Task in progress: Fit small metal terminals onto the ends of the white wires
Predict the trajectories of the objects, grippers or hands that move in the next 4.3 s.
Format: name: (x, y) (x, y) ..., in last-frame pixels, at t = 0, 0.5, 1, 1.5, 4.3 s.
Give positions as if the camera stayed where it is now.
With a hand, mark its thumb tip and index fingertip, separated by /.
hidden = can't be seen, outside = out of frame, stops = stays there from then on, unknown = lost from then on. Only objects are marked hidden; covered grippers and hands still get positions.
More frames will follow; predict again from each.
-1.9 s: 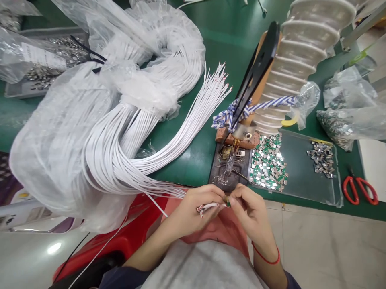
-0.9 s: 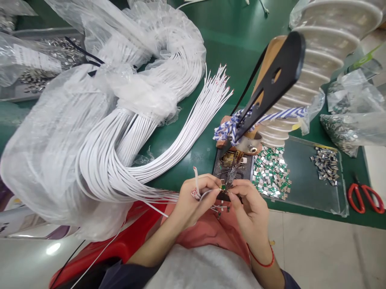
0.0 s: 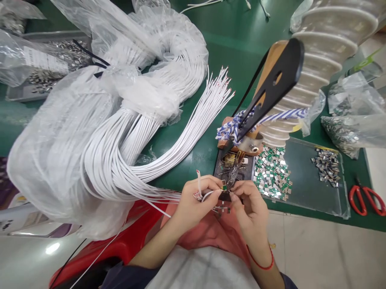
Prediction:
bunch of white wires: (199, 197) (198, 197) (196, 197) (183, 209) (178, 230)
small green metal terminal: (225, 188) (227, 188) (224, 188) (215, 202) hidden
left hand: (220, 189)/(220, 200) (222, 190)/(222, 199) (221, 190)/(219, 200) (214, 203)/(209, 215) (197, 230)/(214, 236)
right hand: (233, 193)/(233, 199) (231, 193)/(231, 198) (234, 196)/(236, 202) (236, 211)/(237, 214) unknown

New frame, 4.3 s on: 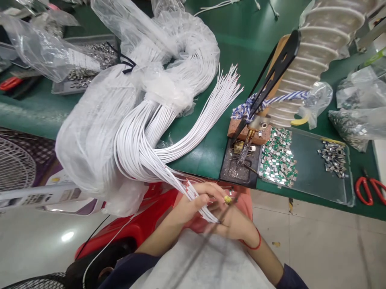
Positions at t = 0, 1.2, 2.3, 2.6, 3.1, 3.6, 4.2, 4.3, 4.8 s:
bunch of white wires: (194, 197) (202, 202) (203, 183) (208, 181) (209, 180) (209, 177) (209, 178) (209, 178) (211, 174)
small green metal terminal: hidden hidden hidden (270, 163) (247, 177) (234, 180) (241, 175) (243, 177) (237, 175)
left hand: (211, 196)/(224, 206) (225, 192)/(233, 202) (230, 181)/(232, 186) (234, 180)/(239, 183) (233, 179)/(234, 185) (230, 173)/(230, 182) (228, 172)/(229, 180) (229, 172)/(230, 180) (231, 169)/(232, 178)

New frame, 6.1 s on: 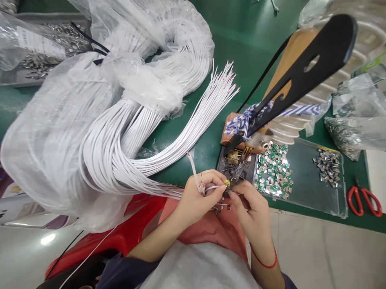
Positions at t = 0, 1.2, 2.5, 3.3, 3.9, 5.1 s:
bunch of white wires: (201, 189) (201, 191) (204, 200) (203, 192) stops
small green metal terminal: (229, 189) (231, 192) (232, 198) (229, 185) stops
left hand: (226, 186)/(225, 194) (227, 190)/(226, 197) (229, 205)/(230, 207) (225, 185)/(223, 197) (225, 186)/(226, 198) (224, 184)/(223, 197)
right hand: (232, 193)/(230, 200) (234, 192)/(232, 193) (232, 200)/(229, 196) (237, 189)/(235, 194) (234, 190)/(234, 194) (233, 189)/(231, 193)

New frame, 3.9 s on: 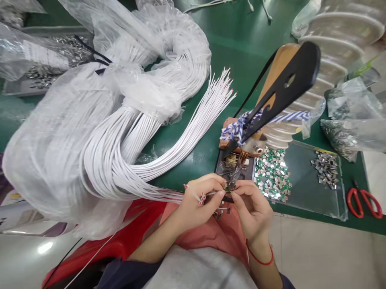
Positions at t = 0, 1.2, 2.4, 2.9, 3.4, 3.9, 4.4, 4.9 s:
bunch of white wires: (201, 197) (201, 196) (192, 224) (194, 243) (197, 229) (205, 227) (199, 220) (201, 233)
small green metal terminal: (228, 189) (226, 188) (218, 219) (220, 233) (218, 227) (224, 223) (217, 219) (223, 227)
left hand: (224, 190)/(224, 202) (223, 188)/(221, 201) (215, 219)/(211, 233) (223, 252)/(212, 245) (224, 234)/(213, 233) (226, 232)/(216, 239) (220, 221)/(212, 225) (226, 242)/(216, 238)
right hand: (233, 193)/(233, 198) (231, 193)/(230, 197) (222, 221)/(221, 225) (222, 230)/(221, 232) (220, 222)/(220, 228) (225, 223)/(226, 228) (219, 216)/(219, 221) (222, 218)/(223, 223)

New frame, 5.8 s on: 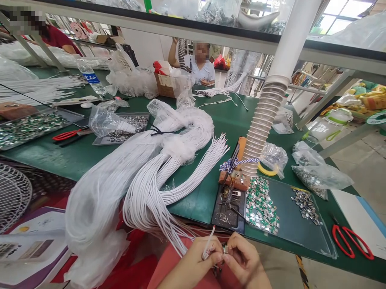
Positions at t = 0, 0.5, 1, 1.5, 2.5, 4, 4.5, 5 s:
bunch of white wires: (205, 254) (200, 248) (200, 243) (199, 233) (204, 213) (201, 245) (196, 235) (199, 249)
small green metal terminal: (225, 250) (223, 249) (221, 243) (219, 230) (225, 210) (223, 248) hidden hidden
left hand: (226, 254)/(218, 267) (225, 250)/(222, 257) (222, 241)/(219, 254) (219, 231)/(217, 243) (223, 210)/(223, 217) (225, 248)/(223, 261) (213, 224)/(214, 238) (212, 229)/(213, 245)
right hand: (222, 254)/(226, 261) (223, 245)/(224, 257) (221, 242)/(222, 254) (234, 231)/(229, 237) (230, 214)/(229, 219) (223, 241)/(223, 249) (220, 260)/(225, 272) (206, 263)/(204, 251)

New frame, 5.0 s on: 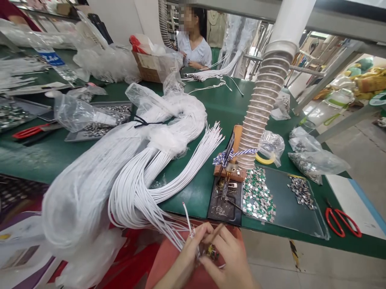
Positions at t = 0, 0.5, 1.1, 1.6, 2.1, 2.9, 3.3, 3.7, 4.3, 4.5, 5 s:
bunch of white wires: (195, 245) (196, 241) (195, 239) (198, 242) (207, 253) (197, 228) (192, 215) (198, 220) (200, 222) stops
left hand: (208, 225)/(209, 240) (209, 227)/(218, 231) (208, 226)/(216, 232) (211, 229)/(216, 242) (225, 255)/(220, 274) (222, 228)/(220, 238) (214, 216)/(214, 222) (219, 215)/(219, 224) (220, 217)/(221, 225) stops
right hand: (203, 256)/(200, 246) (204, 257)/(197, 253) (206, 256)/(196, 250) (209, 254)/(206, 262) (220, 244)/(223, 251) (223, 231)/(219, 240) (259, 204)/(256, 207) (266, 192)/(268, 199) (271, 199)/(269, 201) (272, 200)/(265, 199) (261, 196)/(261, 199)

